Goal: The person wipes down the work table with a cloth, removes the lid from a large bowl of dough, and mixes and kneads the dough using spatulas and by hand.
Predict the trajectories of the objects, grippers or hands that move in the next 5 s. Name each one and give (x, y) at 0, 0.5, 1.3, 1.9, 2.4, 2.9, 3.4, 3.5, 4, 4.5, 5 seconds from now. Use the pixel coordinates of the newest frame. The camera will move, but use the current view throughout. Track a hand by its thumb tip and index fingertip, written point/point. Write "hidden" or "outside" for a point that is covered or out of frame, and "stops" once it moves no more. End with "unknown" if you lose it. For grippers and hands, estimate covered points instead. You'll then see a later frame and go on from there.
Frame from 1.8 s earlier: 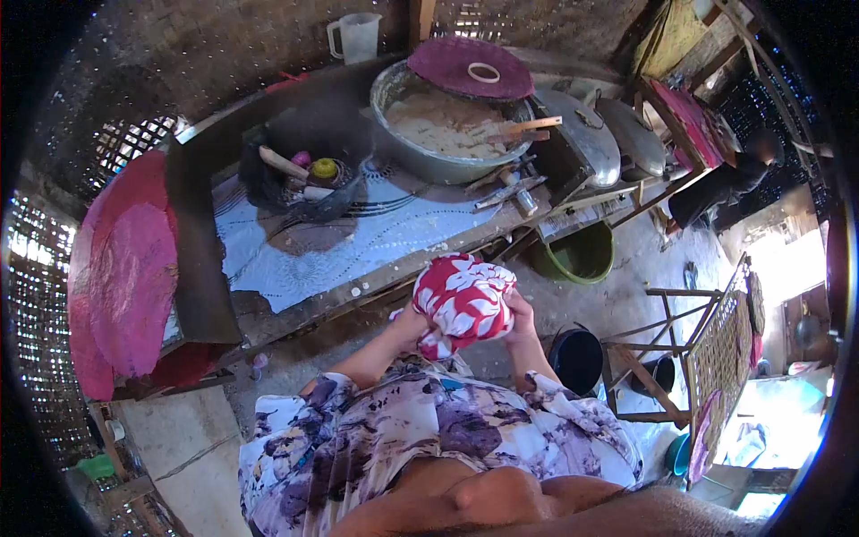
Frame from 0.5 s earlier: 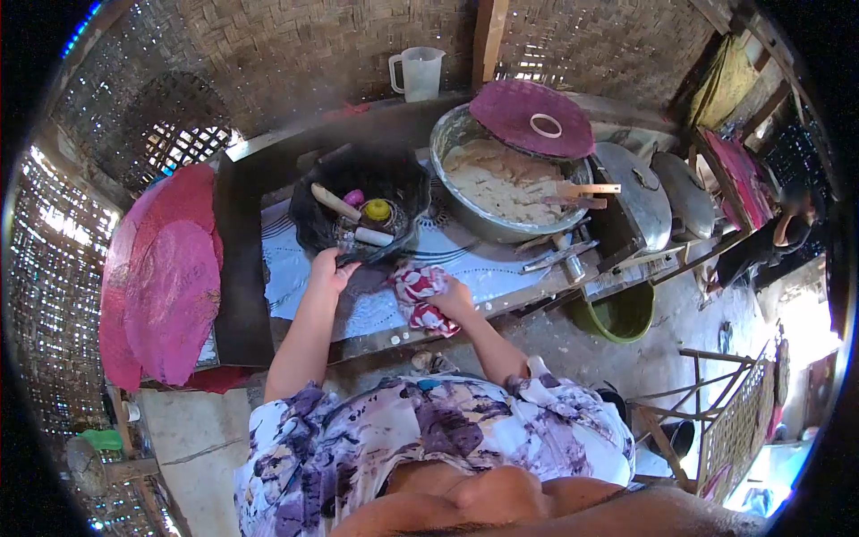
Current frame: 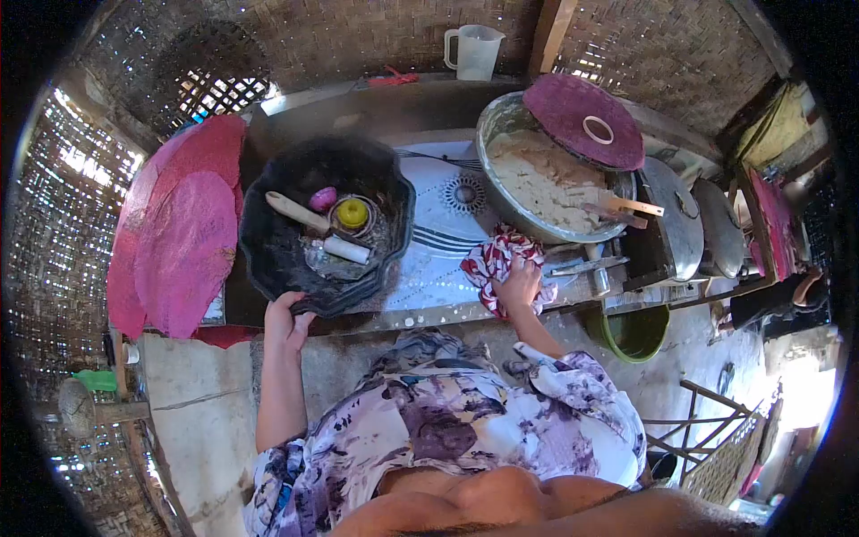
red and white floral cloth: (499, 267) (476, 282) (481, 229) (413, 218) (367, 200) (438, 163) (348, 174) (348, 170) (310, 156) (354, 182) (404, 213)
black scalloped basin with utensils: (327, 226) (311, 245) (267, 242) (257, 222) (258, 236) (239, 218) (224, 199) (222, 203) (230, 192) (198, 245) (185, 454)
left hand: (297, 289)/(298, 287) (288, 309)/(289, 300) (258, 331)/(255, 317) (253, 348)/(253, 328) (264, 354)/(259, 335) (243, 338)/(236, 315) (224, 318)/(218, 300) (223, 323)/(218, 304) (222, 315)/(216, 298) (210, 386)/(206, 356) outside/(234, 516)
right hand: (495, 283)/(516, 255) (486, 284)/(511, 258) (479, 257)/(498, 225) (432, 212)/(436, 192) (371, 233)/(365, 211) (421, 185)/(431, 175) (353, 169)/(355, 153) (343, 187)/(347, 173) (312, 172)/(314, 156) (322, 355)/(306, 344) (388, 238)/(400, 213)

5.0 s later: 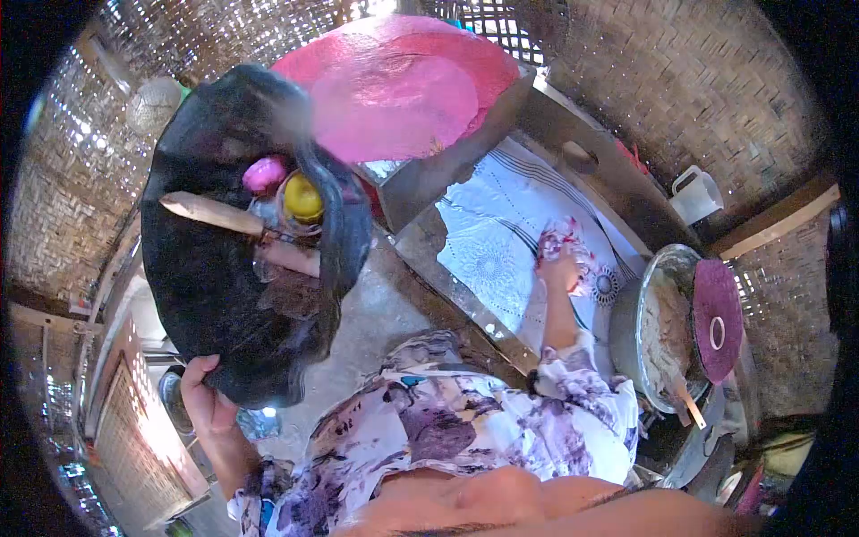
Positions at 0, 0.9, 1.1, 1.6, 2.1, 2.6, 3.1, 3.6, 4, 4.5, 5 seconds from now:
red and white floral cloth: (565, 251) (552, 316) (411, 345) (573, 357) (576, 359) (445, 374) (496, 351) (571, 338) (553, 304) (415, 314) (555, 230)
black scalloped basin with utensils: (255, 235) (263, 274) (283, 274) (303, 294) (320, 278) (326, 274) (341, 252) (352, 235) (357, 216) (346, 208) (348, 207)
left hand: (213, 361)/(219, 323) (210, 376)/(217, 340) (222, 370)/(231, 340) (233, 376)/(245, 350) (246, 361)/(260, 340) (250, 355)/(263, 331) (265, 339)/(279, 315) (279, 325)/(290, 301) (281, 316)/(294, 291) (284, 319)/(293, 289) (302, 319)/(305, 287)
right hand: (539, 255)/(561, 248) (521, 330)/(549, 315) (427, 354)/(443, 329) (546, 355)/(572, 352) (602, 369)/(606, 366) (482, 373)/(504, 357) (487, 364)/(511, 354) (553, 345)/(571, 352) (577, 292)/(596, 290) (449, 305)/(454, 279) (542, 228)/(555, 231)

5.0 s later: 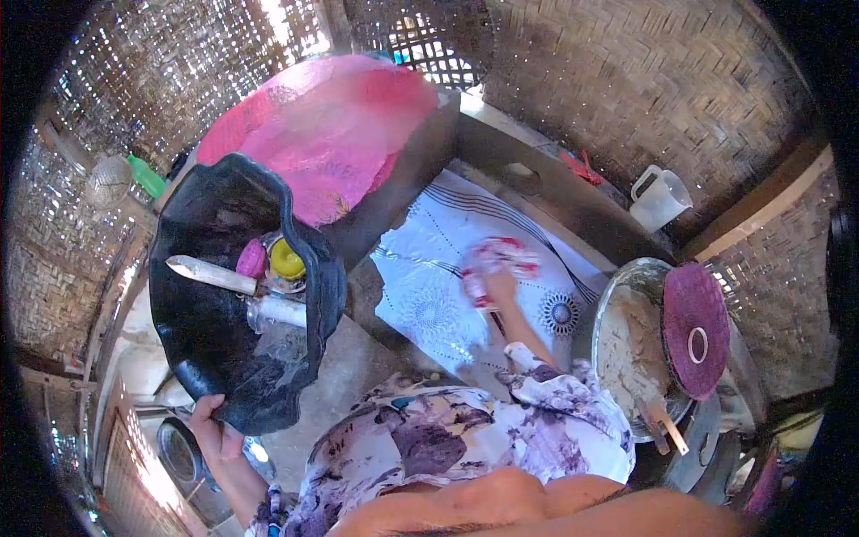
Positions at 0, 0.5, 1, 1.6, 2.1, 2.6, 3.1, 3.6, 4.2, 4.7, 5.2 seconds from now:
red and white floral cloth: (497, 266) (453, 225) (370, 369) (472, 177) (398, 349) (578, 257) (488, 202) (358, 373) (538, 331) (494, 449) (463, 517)
black scalloped basin with utensils: (247, 293) (270, 275) (299, 258) (299, 286) (307, 272) (307, 263) (270, 282) (257, 301) (355, 291) (510, 284) (537, 298)
left hand: (217, 398)/(221, 368) (235, 391)/(237, 358) (249, 379)/(251, 349) (256, 402)/(258, 370) (253, 393)/(244, 361) (254, 370)/(260, 337) (241, 398)/(240, 372) (230, 415)/(229, 385) (265, 354)/(282, 337) (440, 301)/(437, 305) (486, 310)/(486, 314)
right hand: (481, 267)/(498, 266) (475, 208)/(481, 201) (361, 332)/(358, 316) (467, 192)/(478, 188) (399, 318)/(386, 302) (556, 273)/(586, 255) (460, 200)/(486, 180) (366, 329)/(363, 301) (532, 347)/(552, 340) (521, 437)/(543, 431) (480, 520)/(488, 515)

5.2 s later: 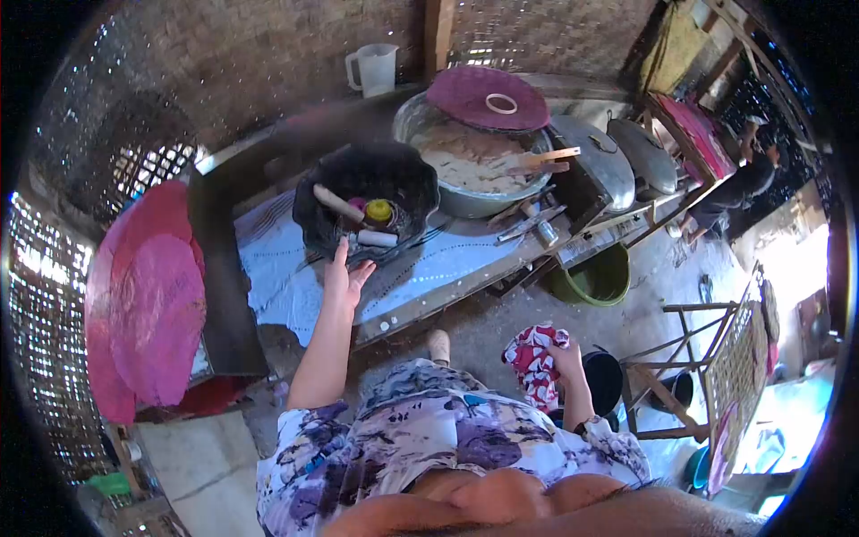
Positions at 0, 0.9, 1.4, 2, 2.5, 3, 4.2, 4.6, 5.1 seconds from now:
red and white floral cloth: (536, 362) (454, 258) (469, 249) (541, 246) (535, 234) (526, 240) (496, 280) (471, 255) (543, 256)
wooden-handled roller tool: (533, 220) (543, 214) (554, 219) (459, 251) (361, 245) (275, 290) (294, 279) (300, 278) (310, 290)
left hand: (343, 240)/(350, 246) (526, 239)/(522, 216) (544, 245)/(530, 232) (459, 312)/(438, 300) (387, 322)/(366, 307) (304, 342)/(295, 337) (323, 292)/(309, 306) (334, 291)/(323, 302) (407, 316)/(375, 292)
right hand: (544, 348)/(544, 340) (457, 298)/(443, 277) (495, 270)/(486, 256) (565, 247)/(563, 229) (544, 238)/(544, 219) (535, 235)/(529, 217) (514, 280)/(501, 263) (473, 267)/(466, 235) (554, 243)/(550, 221)

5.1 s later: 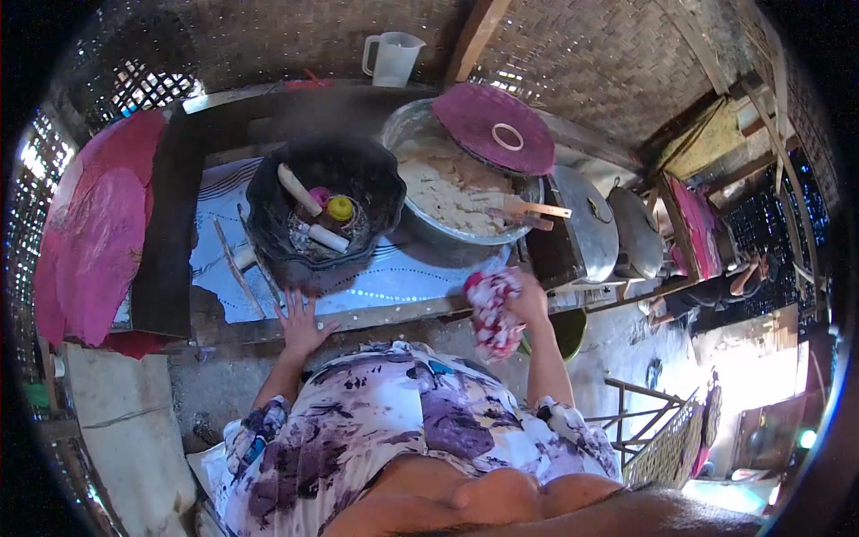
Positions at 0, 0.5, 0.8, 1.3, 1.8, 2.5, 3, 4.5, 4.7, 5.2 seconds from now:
red and white floral cloth: (493, 310) (445, 301) (409, 313) (323, 353) (426, 345) (446, 344) (417, 324) hidden hidden (421, 328)
round purple lid with white ring: (494, 129) (494, 129) (494, 129) (494, 129) (494, 129) (494, 129) (494, 129) (402, 119) (335, 165) (301, 162)
left hand: (334, 326)/(310, 292) (336, 324)/(311, 293) (333, 355)/(318, 325) (280, 381)/(260, 364) (271, 368)/(259, 351) (315, 335)/(315, 317) (298, 376)/(292, 357) (349, 303)/(343, 280) (365, 289)/(356, 262) (339, 261)/(327, 241)
right hand: (509, 302)/(513, 277) (457, 297)/(462, 270) (410, 329)/(398, 299) (330, 344)/(306, 328) (450, 350)/(441, 338) (483, 340)/(474, 335) (446, 296)/(436, 295) (467, 179)/(465, 172) (417, 213)/(410, 207) (375, 284)/(377, 287)

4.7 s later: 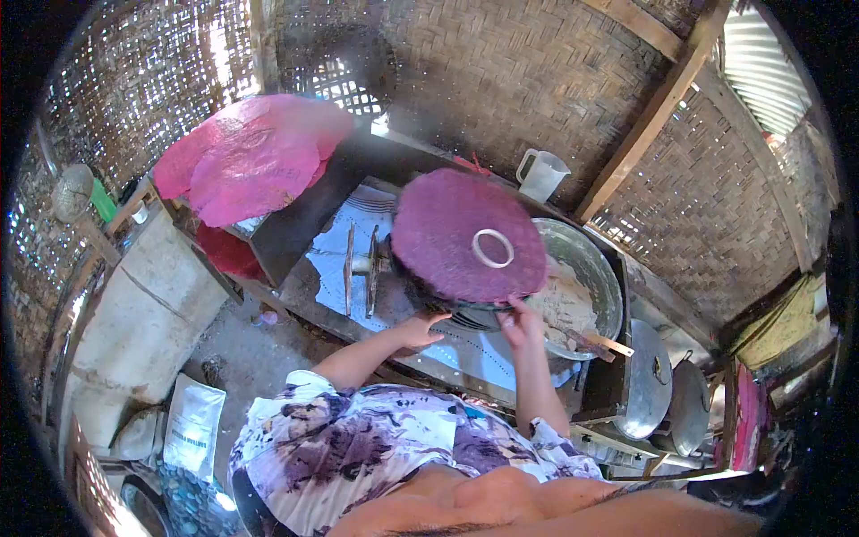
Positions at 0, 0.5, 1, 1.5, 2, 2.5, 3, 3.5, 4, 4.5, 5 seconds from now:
round purple lid with white ring: (468, 236) (445, 220) stops
light wooden-handled spatula: (608, 344) (608, 344) (608, 344) (608, 344) (599, 332) (610, 305) (605, 320) (597, 334) (593, 338) (568, 332) (583, 336)
dark brown spatula: (593, 348) (593, 348) (586, 342) (550, 296) (512, 263) (501, 263) (503, 263) (505, 265) stops
left hand: (444, 338)/(447, 316) (433, 310)/(432, 291) (463, 319)/(466, 313) (559, 312)/(565, 293) (536, 269)/(529, 261) (529, 266)/(522, 260) stops
right hand: (514, 299)/(511, 292) (459, 329)/(457, 335) (608, 349)/(612, 354) (560, 300)/(561, 294) (608, 339)/(608, 338) (629, 296)/(625, 295) (598, 331)/(600, 331) (575, 338)/(580, 339) (566, 339)/(569, 340) stops

